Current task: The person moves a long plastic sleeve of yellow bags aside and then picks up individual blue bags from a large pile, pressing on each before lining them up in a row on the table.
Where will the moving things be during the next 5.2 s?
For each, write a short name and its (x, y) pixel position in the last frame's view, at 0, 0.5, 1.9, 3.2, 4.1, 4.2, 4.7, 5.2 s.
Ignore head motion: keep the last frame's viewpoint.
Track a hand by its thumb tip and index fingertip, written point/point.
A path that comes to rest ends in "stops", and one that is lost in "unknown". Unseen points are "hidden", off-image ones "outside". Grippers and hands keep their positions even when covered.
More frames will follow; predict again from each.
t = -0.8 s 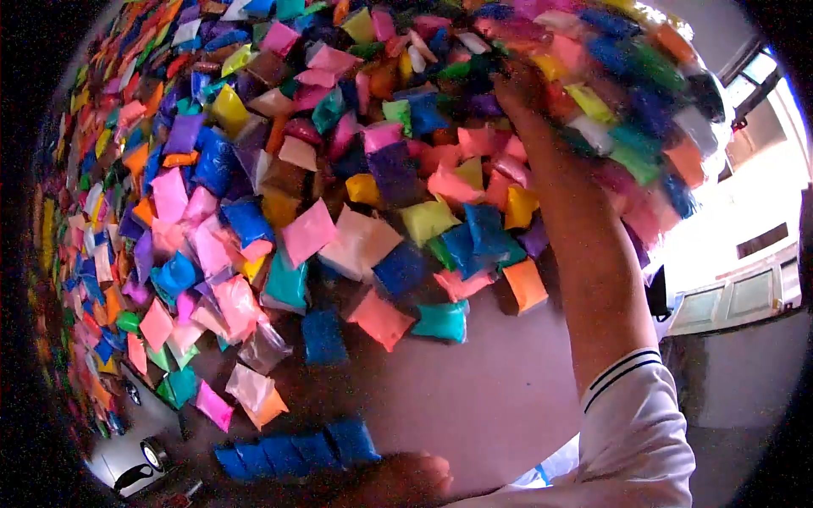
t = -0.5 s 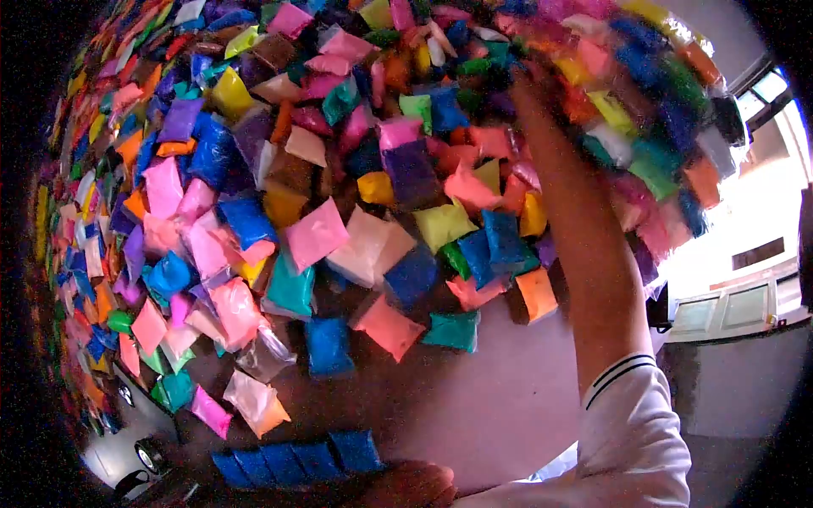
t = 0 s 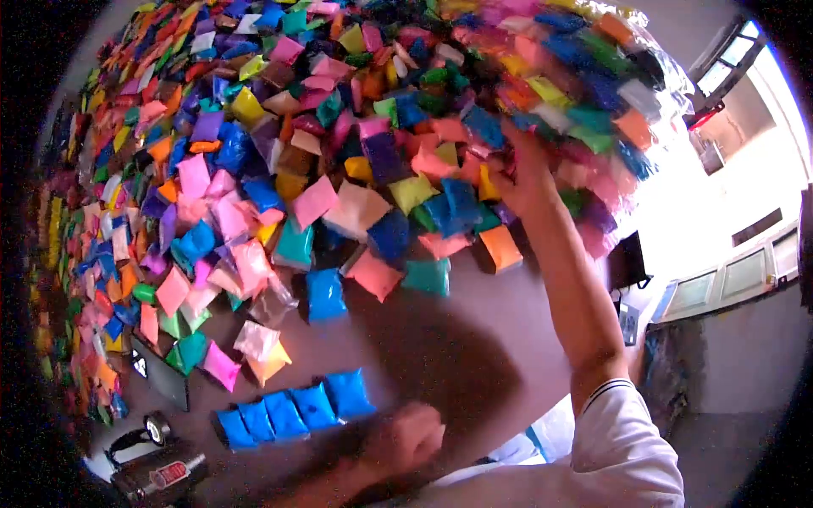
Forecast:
blue clay bag: (484, 127) (463, 371) (440, 375) (515, 227) stops
pink plastic sculpting tool: hidden (504, 347) (485, 373) (443, 354) stops
right hand: (505, 126)/(502, 133) (477, 386)/(467, 367) (462, 393)/(456, 399) (503, 374)/(510, 351) unknown

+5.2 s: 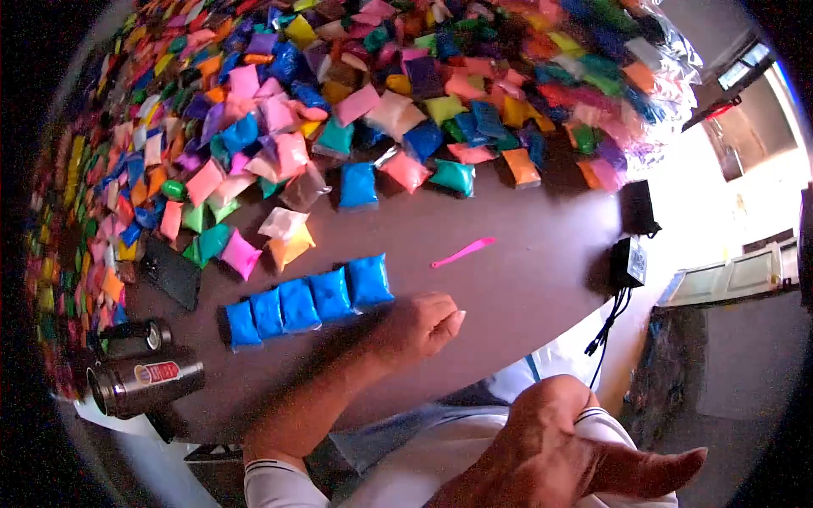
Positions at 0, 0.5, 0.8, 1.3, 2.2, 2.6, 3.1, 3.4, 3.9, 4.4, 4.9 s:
left hand: (458, 318)/(445, 320) (460, 315)/(448, 318) (457, 318)/(440, 319) (451, 326)/(447, 333) (458, 328)/(444, 329) (456, 327)/(443, 325) (457, 325)/(444, 326) (456, 319)/(442, 319) (448, 323)/(442, 318) (452, 320)/(436, 323) (444, 313)/(430, 311)
right hand: outside outside (541, 379)/(452, 288) (400, 120)/(393, 86) (476, 20)/(477, 3) (380, 70)/(360, 43) (497, 43)/(495, 27) (424, 15)/(423, 3) (424, 42)/(414, 26) (476, 42)/(468, 31) (368, 21)/outside

